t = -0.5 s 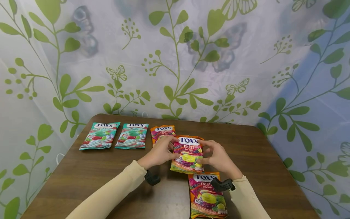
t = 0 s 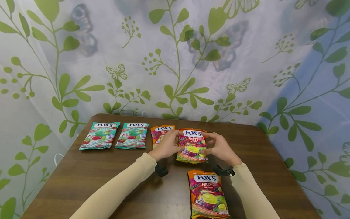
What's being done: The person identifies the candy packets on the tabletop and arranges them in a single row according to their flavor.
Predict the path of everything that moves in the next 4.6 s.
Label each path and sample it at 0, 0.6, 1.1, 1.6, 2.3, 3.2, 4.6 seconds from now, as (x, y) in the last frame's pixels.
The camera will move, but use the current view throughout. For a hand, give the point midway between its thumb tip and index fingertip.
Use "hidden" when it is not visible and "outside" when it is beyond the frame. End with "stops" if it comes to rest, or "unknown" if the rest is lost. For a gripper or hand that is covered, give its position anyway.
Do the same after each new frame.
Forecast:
orange Fox's Fruits candy packet: (192, 145) (195, 137) stops
left hand: (187, 142) (191, 134) (193, 133) (193, 134) (195, 136) (198, 140) (193, 178)
right hand: (203, 143) (206, 134) (207, 133) (207, 134) (209, 135) (207, 138) (221, 174)

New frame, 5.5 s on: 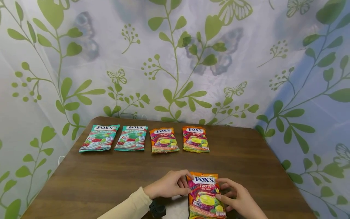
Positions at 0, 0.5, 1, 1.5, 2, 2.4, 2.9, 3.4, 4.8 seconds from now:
orange Fox's Fruits candy packet: (206, 195) (206, 196) (206, 195) (206, 195) (206, 195) (207, 195) (209, 193) (213, 186) (224, 153)
left hand: (195, 187) (197, 189) (199, 192) (200, 192) (201, 192) (201, 192) (204, 189) (208, 182) (219, 149)
right hand: (220, 189) (219, 190) (219, 192) (219, 193) (219, 194) (220, 195) (221, 192) (225, 185) (236, 152)

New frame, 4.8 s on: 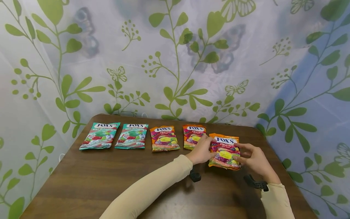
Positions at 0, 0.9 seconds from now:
orange Fox's Fruits candy packet: (224, 151) (228, 143)
left hand: (220, 148) (223, 140)
right hand: (237, 151) (240, 143)

